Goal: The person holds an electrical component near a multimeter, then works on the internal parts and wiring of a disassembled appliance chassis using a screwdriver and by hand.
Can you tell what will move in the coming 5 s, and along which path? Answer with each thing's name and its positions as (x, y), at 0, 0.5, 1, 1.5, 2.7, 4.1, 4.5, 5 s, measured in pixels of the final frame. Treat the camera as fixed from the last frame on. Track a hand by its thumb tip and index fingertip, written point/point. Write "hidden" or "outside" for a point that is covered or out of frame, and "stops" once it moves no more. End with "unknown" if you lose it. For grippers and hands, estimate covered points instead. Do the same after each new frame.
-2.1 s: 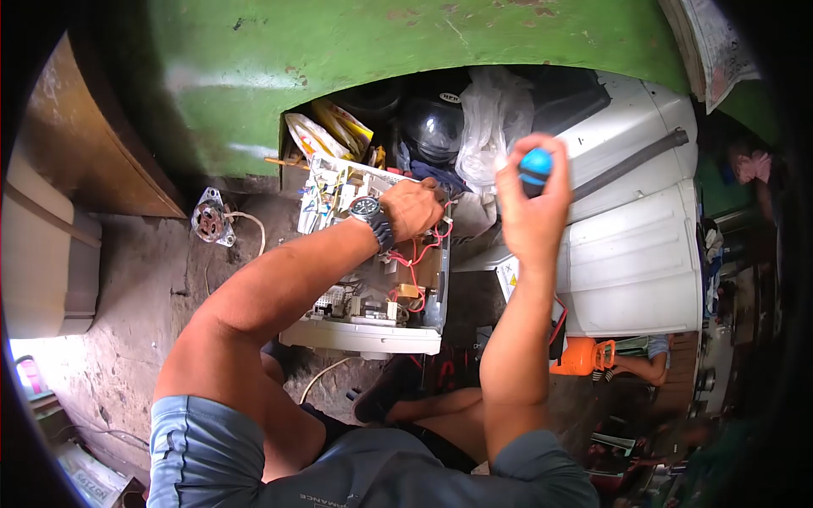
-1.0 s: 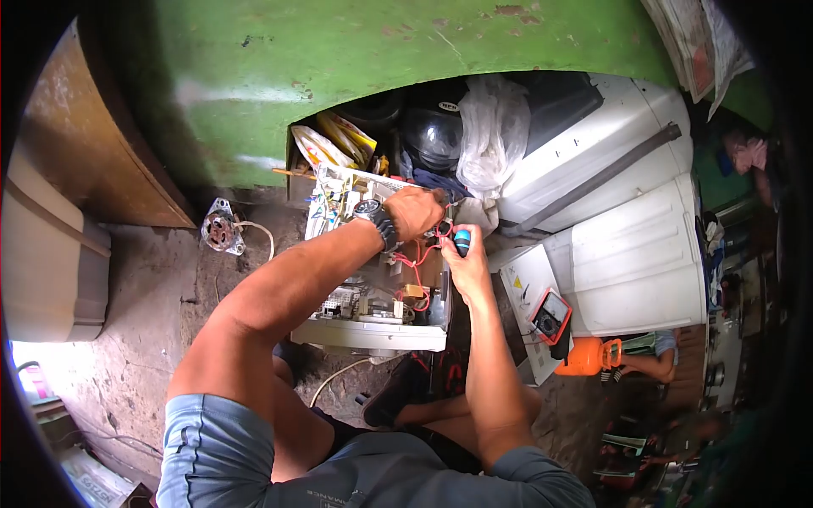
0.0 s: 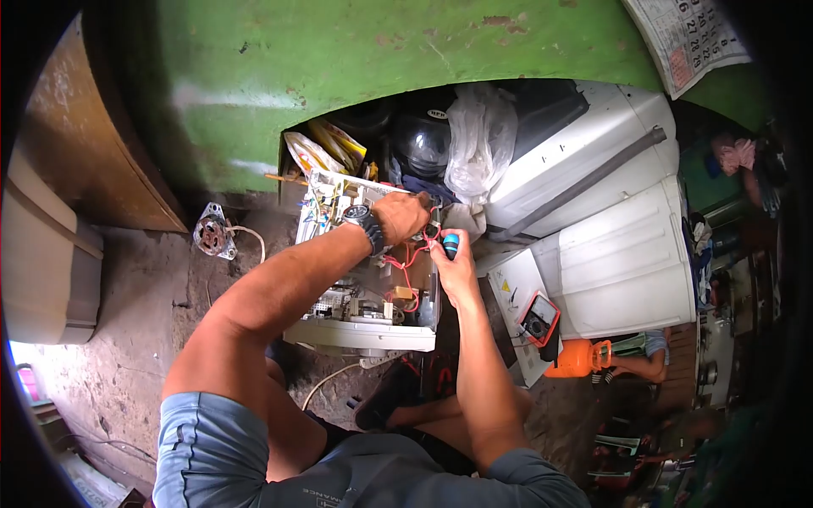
blue and black screwdriver: (450, 244) (449, 244) (448, 243) (528, 216) (407, 154) (441, 361) (448, 362) (448, 362)
long blue and black screwdriver: hidden hidden hidden hidden hidden (423, 391) (423, 384) (480, 380)
left hand: (410, 229)/(412, 219) (410, 231)/(407, 222) (413, 231)/(411, 225) (396, 211)/(414, 204) (393, 213)/(395, 213) (369, 284)/(391, 267) (363, 309)/(383, 289) (379, 305)/(392, 287)
right hand: (429, 242)/(441, 236) (429, 242)/(441, 236) (428, 241)/(441, 234) (561, 183)/(557, 180) (390, 140)/(401, 140) (436, 364)/(447, 352) (416, 401)/(420, 396) (485, 390)/(484, 375)

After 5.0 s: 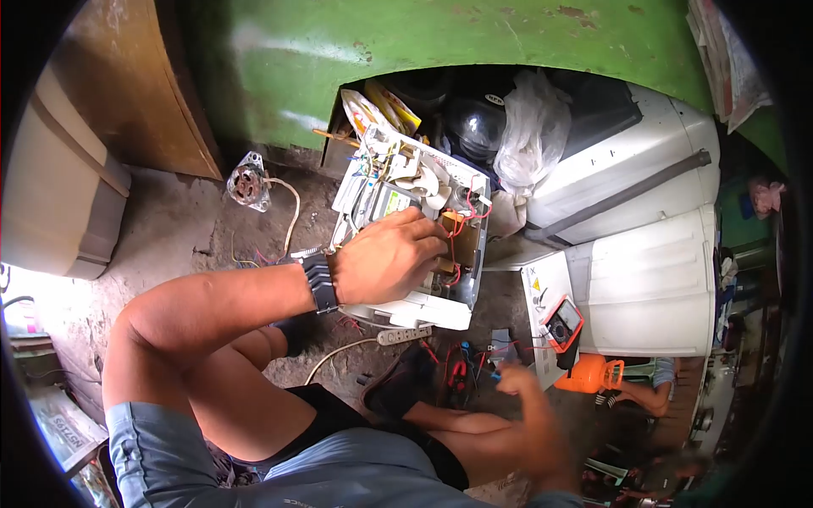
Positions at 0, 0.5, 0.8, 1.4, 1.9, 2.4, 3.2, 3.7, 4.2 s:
long blue and black screwdriver: (498, 375) (602, 193) (518, 80) (459, 114) hidden hidden (441, 179) (381, 147) (412, 159)
left hand: (426, 267)/(444, 251) (467, 233)/(463, 189) (468, 248)/(471, 190) (442, 242)/(454, 211) (301, 155)/(319, 149) (312, 185)/(330, 174) (345, 183)/(353, 170) (388, 171)/(395, 144) (386, 164)/(376, 155)
right hand: (500, 387)/(501, 371) (616, 175)/(651, 150) (484, 78)/(520, 35) (426, 35)/(427, 45) (289, 147)/(307, 137) (320, 159)/(331, 147) (343, 151)/(353, 147) (369, 178)/(387, 138) (493, 207)/(484, 202)

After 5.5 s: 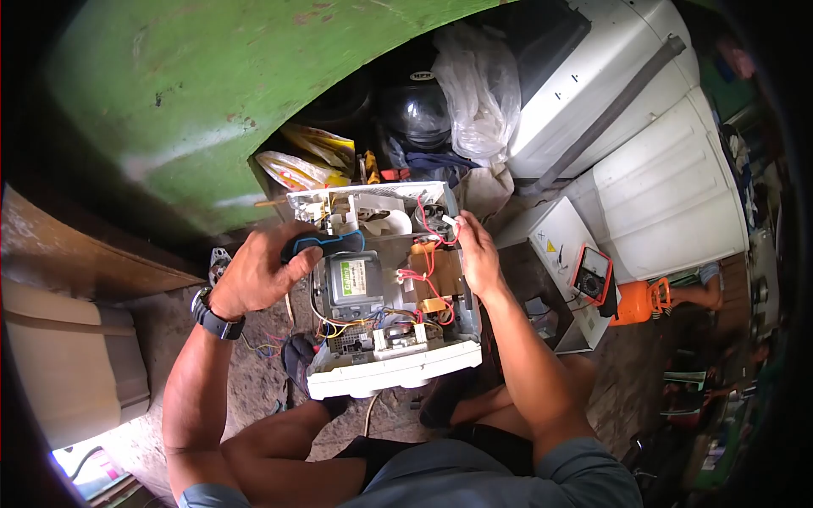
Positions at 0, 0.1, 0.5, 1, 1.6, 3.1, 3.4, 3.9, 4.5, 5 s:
left hand: (321, 255)/(314, 233) (322, 255)/(315, 233) (322, 256)/(315, 233) (322, 256)/(313, 237) (320, 259)/(313, 231) (332, 261)/(305, 225) (332, 246)/(304, 233) (328, 256)/(306, 244) (319, 258)/(304, 233) (330, 279)/(309, 237)

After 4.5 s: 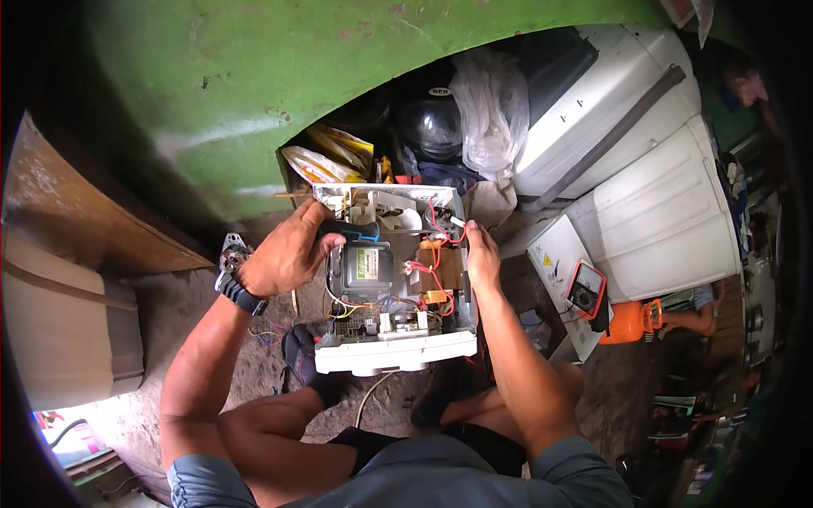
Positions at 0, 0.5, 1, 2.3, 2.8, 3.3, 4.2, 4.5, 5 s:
left hand: (343, 240)/(331, 217) (350, 259)/(334, 221) (346, 240)/(324, 211) (333, 244)/(325, 218) (332, 219)/(316, 207) (334, 215)/(316, 203) (334, 232)/(323, 212) (342, 224)/(323, 204) (343, 235)/(328, 221)

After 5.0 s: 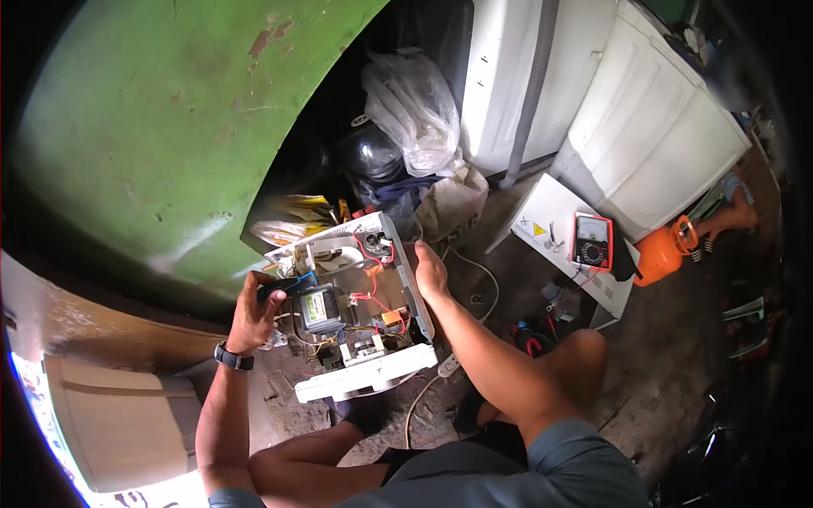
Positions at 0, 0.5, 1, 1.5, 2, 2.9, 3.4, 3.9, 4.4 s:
left hand: (284, 293)/(273, 285) (286, 291)/(278, 281) (286, 281)/(279, 279) (289, 291)/(273, 279) (281, 290)/(276, 290) (278, 285)/(277, 296) (271, 277)/(283, 292) (267, 279)/(277, 286) (261, 278)/(274, 287)
right hand: (421, 241)/(412, 240) (406, 257)/(403, 249) (403, 255)/(402, 248) (407, 253)/(402, 244) (414, 251)/(406, 243) (411, 249)/(410, 242) (412, 245)/(407, 241) (405, 242)/(407, 235) (366, 297)/(365, 272)

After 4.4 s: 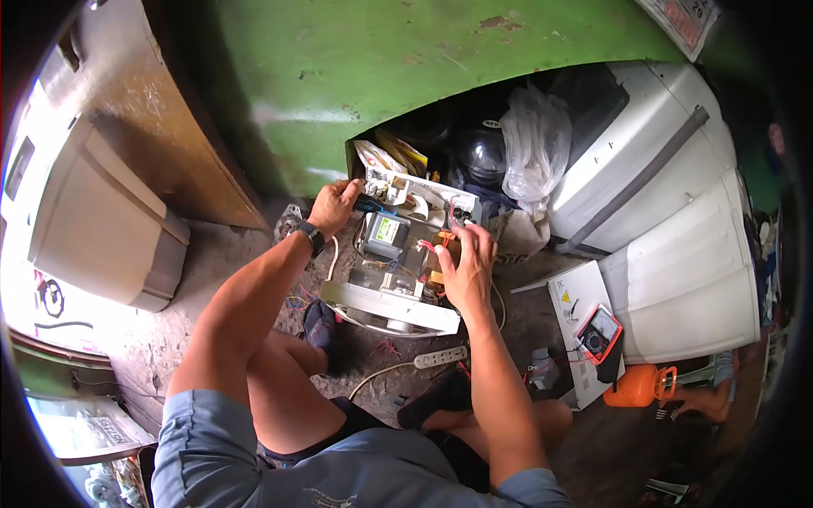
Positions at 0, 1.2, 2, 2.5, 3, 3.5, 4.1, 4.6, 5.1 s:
long blue and black screwdriver: (373, 206) (353, 376) (349, 355) (347, 347) (347, 347) (347, 347) (347, 347) (347, 347) hidden
left hand: (359, 180)/(359, 195) (331, 376)/(339, 361) (396, 365)/(404, 374) (442, 220)/(445, 200) (447, 206)/(446, 197) (450, 216)/(445, 203) (450, 214)/(447, 201) (449, 215)/(453, 202) (451, 215)/(456, 203)
right hand: (441, 248)/(454, 229) (461, 217)/(462, 208) (459, 217)/(460, 205) (465, 213)/(465, 206) (464, 211)/(463, 204) (466, 214)/(466, 205) (463, 212)/(463, 203) (478, 198)/(477, 187) (463, 220)/(467, 202)

